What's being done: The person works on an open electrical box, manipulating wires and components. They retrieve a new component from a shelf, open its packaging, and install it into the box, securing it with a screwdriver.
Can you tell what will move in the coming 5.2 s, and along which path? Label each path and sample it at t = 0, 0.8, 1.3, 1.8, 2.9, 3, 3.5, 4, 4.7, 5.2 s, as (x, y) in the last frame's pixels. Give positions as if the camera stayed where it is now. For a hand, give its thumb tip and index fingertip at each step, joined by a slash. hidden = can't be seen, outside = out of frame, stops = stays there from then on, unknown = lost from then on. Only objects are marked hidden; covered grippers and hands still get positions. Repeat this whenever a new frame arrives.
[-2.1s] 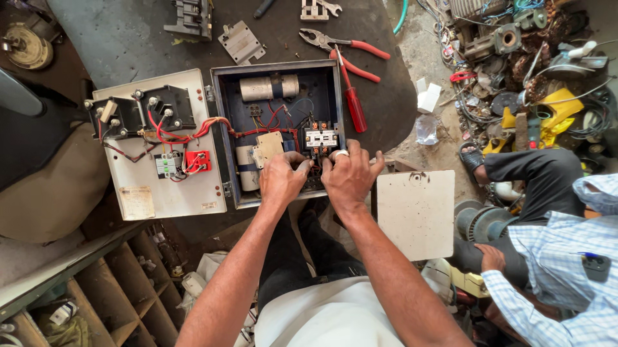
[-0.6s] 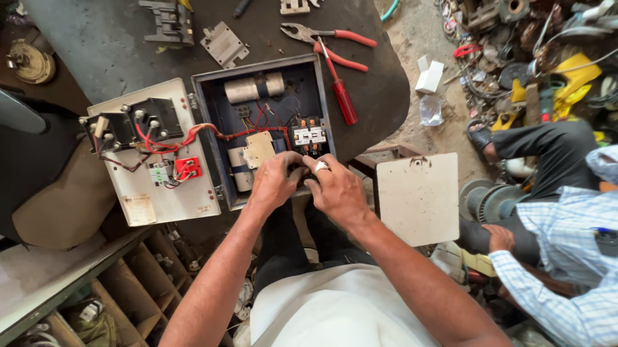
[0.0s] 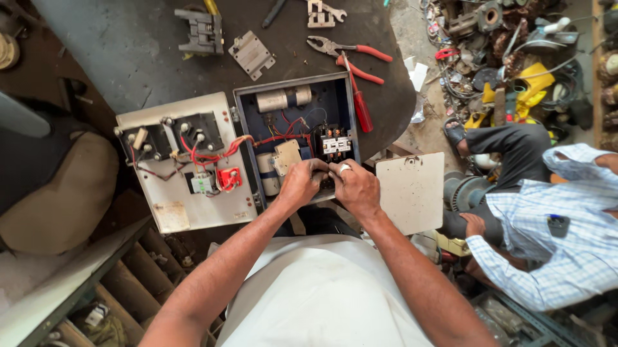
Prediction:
left hand: (324, 173)/(328, 166) (323, 180)/(326, 176) (321, 175)/(323, 172) (321, 176)/(322, 173) (318, 174)/(317, 165) (316, 171)/(316, 163) (308, 168)/(307, 154) (306, 115)/(315, 99) (308, 130)/(312, 132) (296, 132)/(303, 129)
right hand: (331, 173)/(330, 166) (331, 179)/(333, 174) (330, 173)/(334, 174) (331, 173)/(331, 167) (328, 171)/(327, 167) (328, 170)/(325, 166) (322, 168)/(321, 164) (344, 163)/(359, 134) (325, 166)/(348, 128) (346, 152)/(350, 131)

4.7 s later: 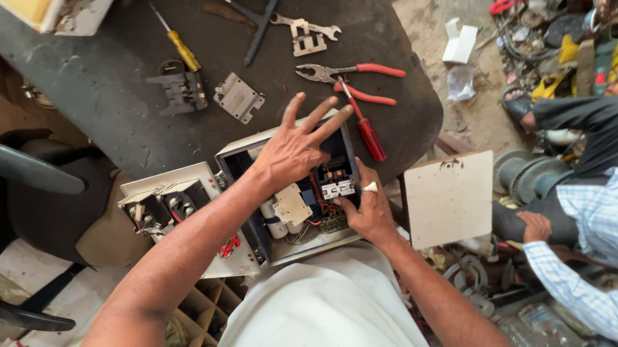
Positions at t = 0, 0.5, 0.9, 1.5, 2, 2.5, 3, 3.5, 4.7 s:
red-handled screwdriver: (363, 123) (363, 123) (358, 127) (401, 124) (390, 124) (360, 125) stops
left hand: (314, 165)/(318, 166) (300, 170)/(307, 166) (286, 163)/(278, 143) (318, 175)/(324, 162) (325, 176)/(310, 160) (312, 163)/(308, 160) (317, 160)/(310, 151) (276, 175)/(279, 157) (288, 204)/(270, 188)
right hand: (336, 199)/(359, 158) (359, 182)/(363, 158) (366, 154)/(377, 141) (408, 148)/(425, 136) (394, 149)/(408, 137) (372, 148)/(383, 133) (369, 151)/(379, 133) (370, 154)/(382, 125) (369, 157)/(374, 137)

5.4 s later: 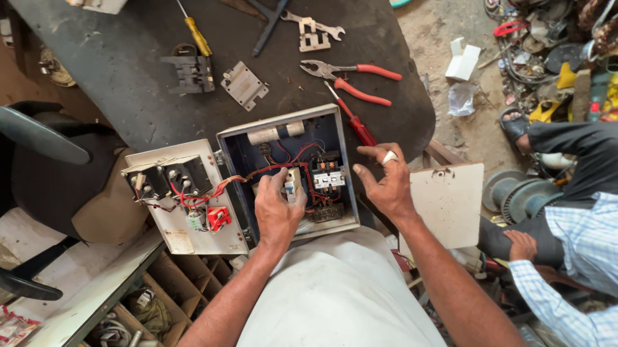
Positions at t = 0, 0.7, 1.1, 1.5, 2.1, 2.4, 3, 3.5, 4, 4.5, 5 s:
red-handled screwdriver: (352, 119) (352, 119) (352, 119) (352, 119) (352, 119) (352, 119) (355, 126) (400, 150) (362, 188) (355, 194) (330, 191)
left hand: (298, 190)/(282, 170) (318, 196)/(294, 170) (302, 199)/(291, 173) (296, 212)/(282, 177) (301, 164)/(289, 140) (310, 152)/(313, 145) (321, 162)/(322, 154) (329, 164)/(327, 155) (341, 183)/(327, 152) (338, 180)/(327, 153) (330, 181)/(325, 152)
right hand: (357, 167)/(362, 150) (352, 174)/(353, 152) (344, 194)/(346, 151) (325, 220)/(338, 160) (382, 166)/(389, 142) (365, 178)/(365, 156) (366, 159)/(376, 140) (420, 165)/(435, 152) (375, 213)/(388, 208) (365, 223)/(374, 221) (314, 242)/(320, 238)

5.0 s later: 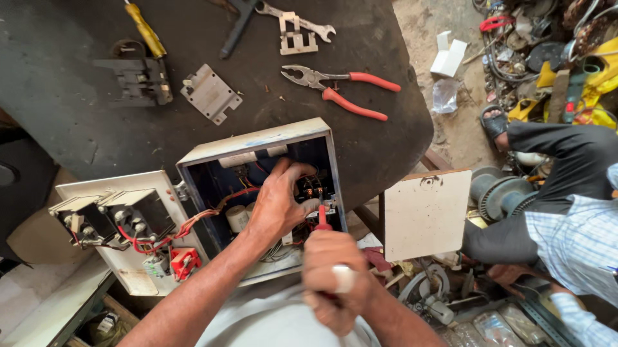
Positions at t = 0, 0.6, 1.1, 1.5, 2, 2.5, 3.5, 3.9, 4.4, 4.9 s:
red-handled screwdriver: (323, 236) (323, 233) (325, 240) (322, 240) (324, 238) (328, 238) (331, 236) (386, 233) (345, 214) (342, 217)
left hand: (317, 203)/(312, 170) (315, 206)/(311, 173) (314, 212)/(311, 180) (316, 212)/(314, 179) (314, 211)/(313, 179) (312, 211)/(311, 178) (310, 206)/(310, 175) (293, 184)/(306, 174) (300, 190)/(306, 182) (307, 190)/(309, 184)
right hand: (302, 291)/(310, 283) (298, 306)/(300, 291) (314, 316)/(319, 307) (306, 325)/(302, 314) (309, 314)/(303, 303) (313, 314)/(305, 299) (318, 309)/(313, 295) (356, 225)/(369, 197) (322, 216)/(339, 189) (319, 213)/(335, 187)

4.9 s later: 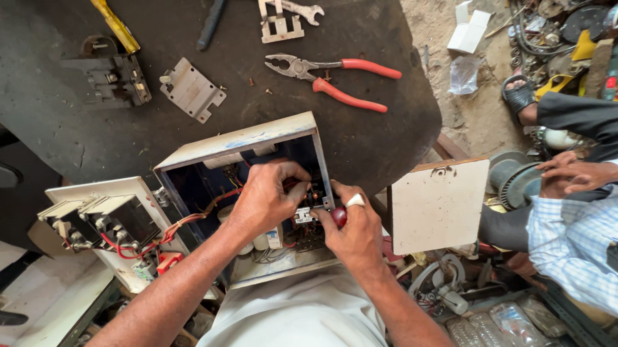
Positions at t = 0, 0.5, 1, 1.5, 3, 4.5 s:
open metal electrical box: (251, 200) (250, 199) (253, 199) (255, 200) (257, 200) (264, 200)
red-handled screwdriver: (338, 216) (337, 212) (338, 210) (337, 203) (352, 210) (342, 241)
left hand: (303, 187)/(305, 179) (305, 181)/(307, 177) (306, 181)/(309, 176) (304, 187)/(315, 177) (322, 214)/(313, 175) (325, 210)/(317, 169)
right hand: (316, 210)/(333, 182) (314, 209)/(333, 182) (314, 208)/(332, 181) (314, 204)/(333, 182) (327, 204)/(342, 186) (336, 253)/(339, 251)

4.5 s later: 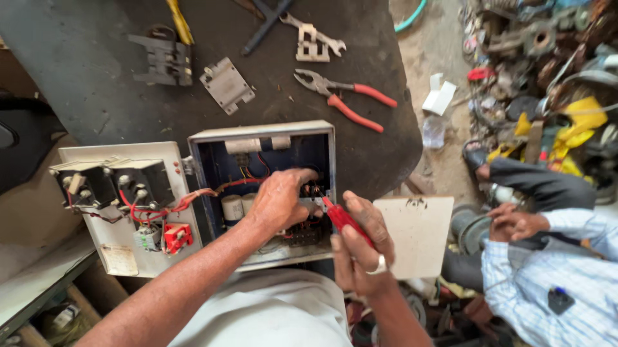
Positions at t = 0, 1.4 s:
right hand: (335, 233)/(341, 227) (325, 223)/(328, 215)

